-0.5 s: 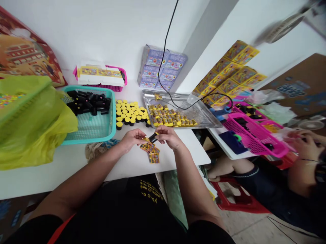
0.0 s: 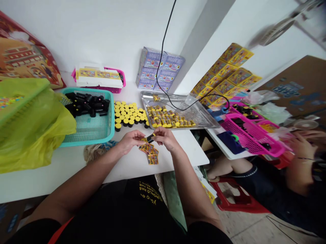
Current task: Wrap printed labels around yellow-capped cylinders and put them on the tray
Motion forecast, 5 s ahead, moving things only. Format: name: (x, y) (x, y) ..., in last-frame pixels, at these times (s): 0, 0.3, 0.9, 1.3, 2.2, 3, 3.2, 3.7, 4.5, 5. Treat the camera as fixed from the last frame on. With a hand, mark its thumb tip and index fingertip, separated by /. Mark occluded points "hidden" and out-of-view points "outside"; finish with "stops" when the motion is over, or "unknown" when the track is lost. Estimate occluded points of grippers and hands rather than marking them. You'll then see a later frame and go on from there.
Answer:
black cylinder with yellow cap: (150, 138) (150, 139) (148, 141) (147, 143) (148, 144) (146, 144) (148, 143) (148, 141) stops
yellow printed label sleeve: (144, 140) (144, 141) (144, 145) (143, 146) (144, 147) (142, 146) (143, 146) (146, 143) (144, 141) (146, 140)
left hand: (146, 144)/(144, 137) (148, 145)/(146, 140) (147, 144)/(145, 140) (149, 141)/(145, 143) (149, 142)/(148, 144) unknown
right hand: (152, 138)/(155, 135) (149, 139)/(153, 137) (147, 143)/(149, 140) (147, 146)/(147, 140) (145, 146)/(148, 141) (144, 145)/(147, 141) (147, 146)/(148, 140) (147, 145)/(147, 134) (145, 147)/(147, 139) (145, 146)/(146, 137)

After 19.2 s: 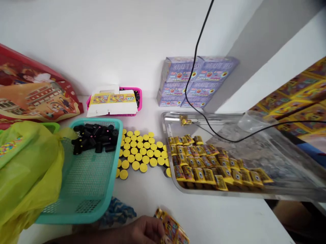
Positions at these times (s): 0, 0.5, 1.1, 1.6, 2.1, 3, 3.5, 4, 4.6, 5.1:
left hand: outside/(163, 241) outside outside unknown

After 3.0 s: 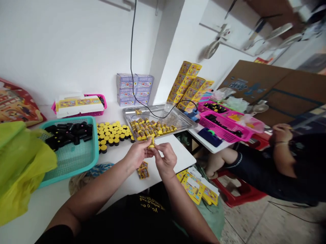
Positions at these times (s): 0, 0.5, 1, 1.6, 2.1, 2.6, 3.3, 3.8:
black cylinder with yellow cap: (151, 142) (159, 144) (160, 145) (160, 145) (158, 148) (157, 149) (156, 149) (153, 153)
yellow printed label sleeve: (151, 141) (159, 143) (159, 144) (160, 143) (158, 146) (157, 148) (155, 149) (153, 153)
left hand: (156, 137)/(156, 143) (162, 142)/(161, 144) (158, 145)/(158, 145) (161, 144)/(161, 147) (160, 143)/(159, 147) (160, 142)/(158, 146) (157, 141)/(159, 149) (157, 144)/(155, 149)
right hand: (156, 147)/(156, 145) (158, 148)/(157, 145) (158, 148)/(157, 144) (162, 149)/(163, 143) (160, 151)/(157, 149) (160, 151)/(158, 147) (159, 153)/(160, 146) (157, 151)/(156, 152)

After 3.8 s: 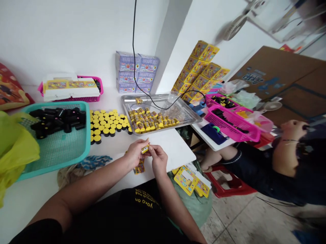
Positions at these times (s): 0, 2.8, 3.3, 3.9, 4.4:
yellow printed label sleeve: hidden (125, 159) (125, 159) (131, 154) (130, 153)
left hand: (151, 139)/(148, 144) (45, 230)/(48, 226) (96, 168)/(98, 161) (129, 155)/(125, 156) (134, 155)/(128, 156)
right hand: (150, 147)/(148, 148) (152, 149)/(154, 151) (150, 148)/(153, 151) (131, 156)/(136, 154) (132, 152)/(134, 155)

